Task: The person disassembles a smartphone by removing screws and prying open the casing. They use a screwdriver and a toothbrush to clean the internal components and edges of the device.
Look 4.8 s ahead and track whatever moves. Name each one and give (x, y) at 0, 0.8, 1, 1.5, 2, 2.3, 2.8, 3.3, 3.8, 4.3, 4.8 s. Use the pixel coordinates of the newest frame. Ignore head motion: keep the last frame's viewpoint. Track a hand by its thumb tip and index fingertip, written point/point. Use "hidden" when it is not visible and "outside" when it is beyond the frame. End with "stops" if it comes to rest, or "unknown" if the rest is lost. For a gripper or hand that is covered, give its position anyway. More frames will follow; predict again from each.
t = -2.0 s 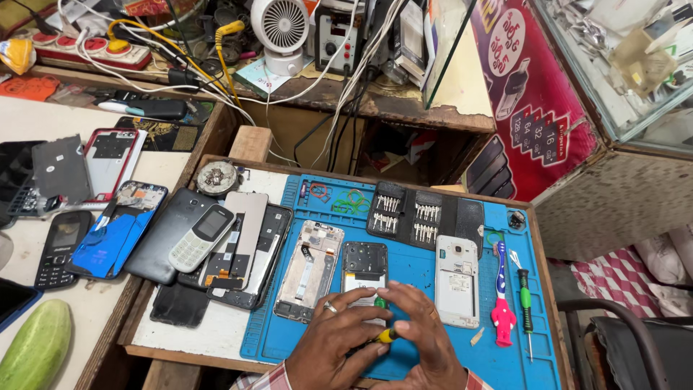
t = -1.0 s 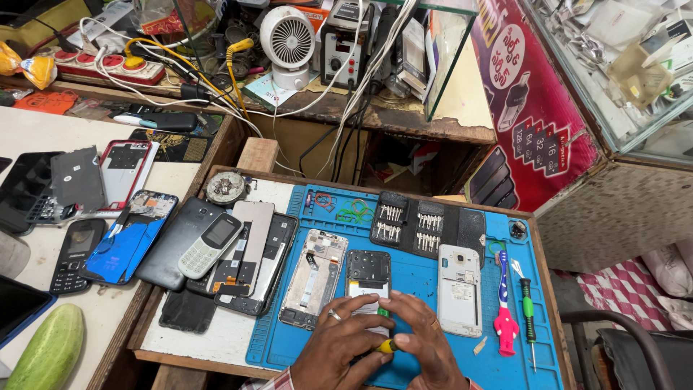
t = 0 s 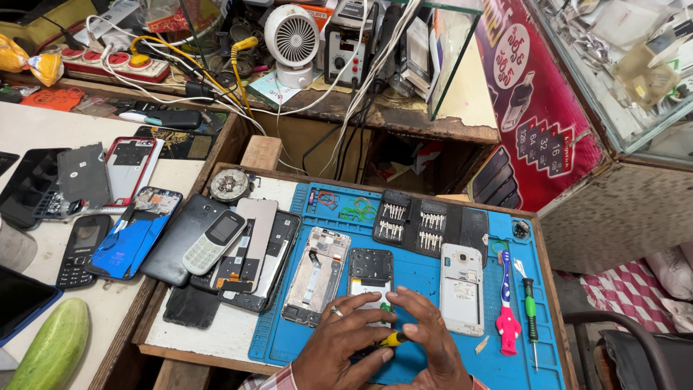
black smartphone with exposed battery and frame: (370, 295) (370, 295) (370, 295) (370, 295) (370, 295) (370, 295) (370, 295) (370, 295) (370, 295) (370, 295) (385, 290)
yellow and black screwdriver: (391, 339) (385, 351) (394, 337) (396, 341) (394, 341) (407, 331) (446, 304) (449, 305) (423, 311) (416, 303) (416, 303)
left hand: (390, 358)/(393, 341) (390, 364)/(379, 350) (389, 356)/(394, 340) (389, 358)/(393, 341) (393, 361)/(394, 345) (386, 352)/(384, 323) (366, 326)/(370, 313) (364, 368)/(368, 355) (380, 359)/(361, 312) (394, 356)/(375, 292) (367, 322)/(343, 259)
right hand: outside/(405, 326) outside/(396, 341) outside/(409, 324) outside/(409, 328) outside/(406, 335) (406, 345)/(426, 311) (451, 307)/(479, 275) (450, 307)/(482, 278) (415, 318)/(429, 278) (399, 336)/(405, 320) (427, 320)/(426, 297)

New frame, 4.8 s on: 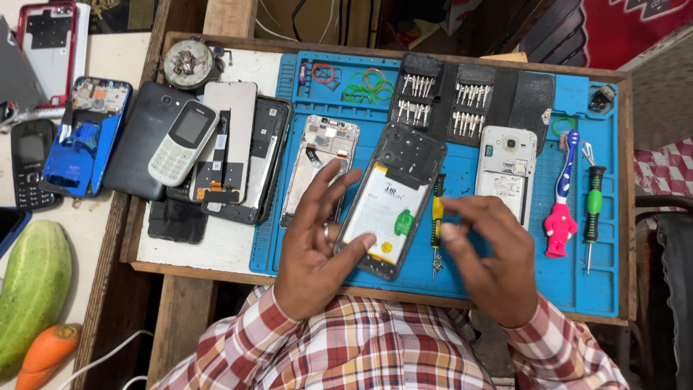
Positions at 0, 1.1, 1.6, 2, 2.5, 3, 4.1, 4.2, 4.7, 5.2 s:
black smartphone with exposed battery and frame: (391, 200) (414, 236) (415, 236) (416, 241) (413, 246) (407, 237) (363, 233) (363, 234) (364, 242) (361, 243)
left hand: (369, 240)/(334, 163) (384, 271)/(379, 201) (385, 272)/(382, 202) (387, 277)/(386, 204) (377, 256)/(389, 218) (361, 234)/(384, 204) (328, 213)/(384, 223) (330, 211)/(386, 222) (330, 218)/(388, 217) (330, 219)/(388, 218)
right hand: (446, 229)/(446, 201) (445, 236)/(466, 178) (447, 237)/(467, 179) (447, 238)/(464, 182) (446, 238)/(462, 181) (453, 245)/(456, 196) (390, 285)/(399, 231) (390, 282)/(398, 230) (383, 293)/(404, 222) (384, 293)/(408, 222)

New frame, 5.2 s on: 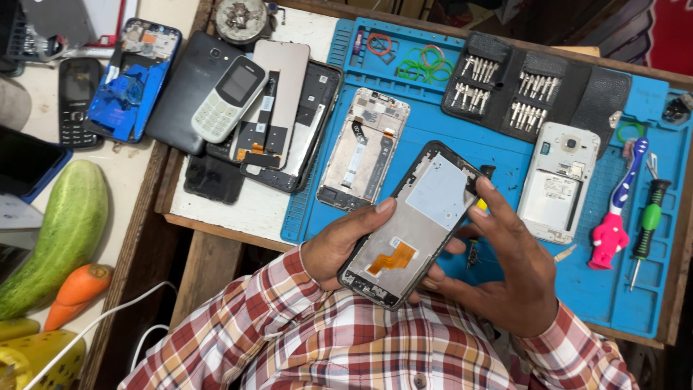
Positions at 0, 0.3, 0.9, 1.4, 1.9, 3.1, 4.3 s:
black smartphone with exposed battery and frame: (412, 224) (413, 218) (397, 200) (396, 197) (397, 198) (420, 226) (393, 190)
yellow and black screwdriver: (482, 204) (482, 204) (482, 204) (482, 204) (462, 210) (541, 265) (468, 303)
left hand: (386, 194)/(444, 203) (382, 191)/(436, 210) (365, 174)/(422, 171) (363, 174)/(420, 175) (358, 171)/(422, 176) (398, 217)/(441, 240) (362, 182)/(413, 187)
right hand: (428, 278)/(473, 209) (437, 284)/(470, 219) (412, 328)/(416, 278) (419, 308)/(418, 282) (469, 244)/(485, 235) (511, 227)/(517, 214) (432, 279)/(429, 273)

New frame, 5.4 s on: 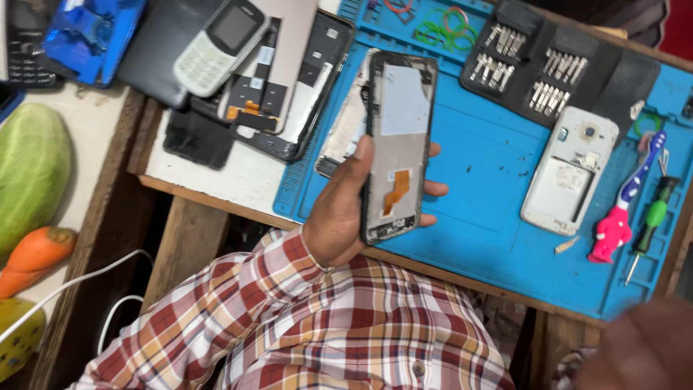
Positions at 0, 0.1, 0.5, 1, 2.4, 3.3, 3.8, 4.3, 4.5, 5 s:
black smartphone with exposed battery and frame: (398, 148) (398, 146) (407, 147) (434, 161) (452, 185) stops
yellow and black screwdriver: hidden hidden hidden (539, 270) (553, 266) (526, 259) (537, 264) (537, 266) (534, 263) (532, 268)
left hand: (361, 143)/(420, 137) (357, 143)/(424, 135) (364, 140)/(436, 141) (380, 131)/(457, 159) (424, 199)/(456, 170) (433, 208)/(460, 170) stops
right hand: (607, 267)/(593, 256) (613, 277)/(599, 266) (585, 283)/(574, 273) (502, 238)/(518, 218) (508, 225)/(513, 208) (488, 225)/(489, 212) (498, 225)/(500, 212) (500, 224)/(504, 211) (494, 224)/(495, 213) (495, 226)/(497, 214)

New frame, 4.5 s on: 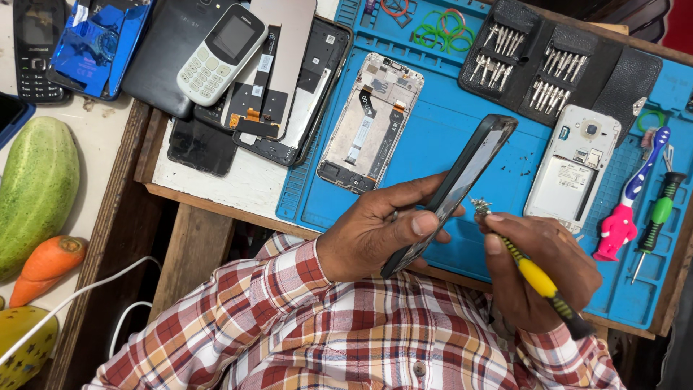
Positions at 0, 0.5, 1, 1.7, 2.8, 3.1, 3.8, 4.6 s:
black smartphone with exposed battery and frame: (452, 195) (450, 195) (446, 188) (448, 194) (447, 192) (445, 190) (445, 190) (440, 183)
yellow and black screwdriver: (532, 272) (530, 277) (531, 277) (528, 276) (519, 272) stops
left hand: (426, 219)/(455, 176) (427, 216)/(455, 176) (417, 207)/(453, 176) (424, 216)/(456, 178) (424, 214)/(454, 177) (421, 210)/(452, 176) (421, 210)/(450, 176) (410, 200)/(447, 173)

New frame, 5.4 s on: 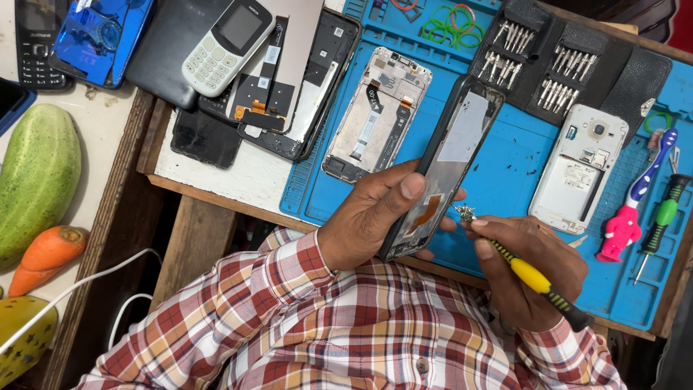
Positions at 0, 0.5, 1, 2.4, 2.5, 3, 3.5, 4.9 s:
black smartphone with exposed battery and frame: (443, 168) (442, 168) (438, 165) (437, 167) (440, 182) (440, 224) (442, 226) (443, 236)
yellow and black screwdriver: (524, 270) (531, 272) (530, 266) (549, 277) (547, 275) (557, 254) (560, 252) (569, 253)
left hand: (411, 177)/(452, 181) (412, 178)/(451, 181) (407, 170)/(450, 176) (395, 154)/(452, 178) (401, 157)/(461, 189) (420, 174)/(466, 232) (424, 181)/(464, 238) (429, 201)/(457, 256)
right hand: (482, 237)/(485, 223) (482, 239)/(480, 224) (488, 238)/(486, 223) (512, 244)/(519, 225) (515, 246)/(526, 225) (527, 221)/(539, 203) (531, 219)/(541, 201) (541, 220)/(549, 203)

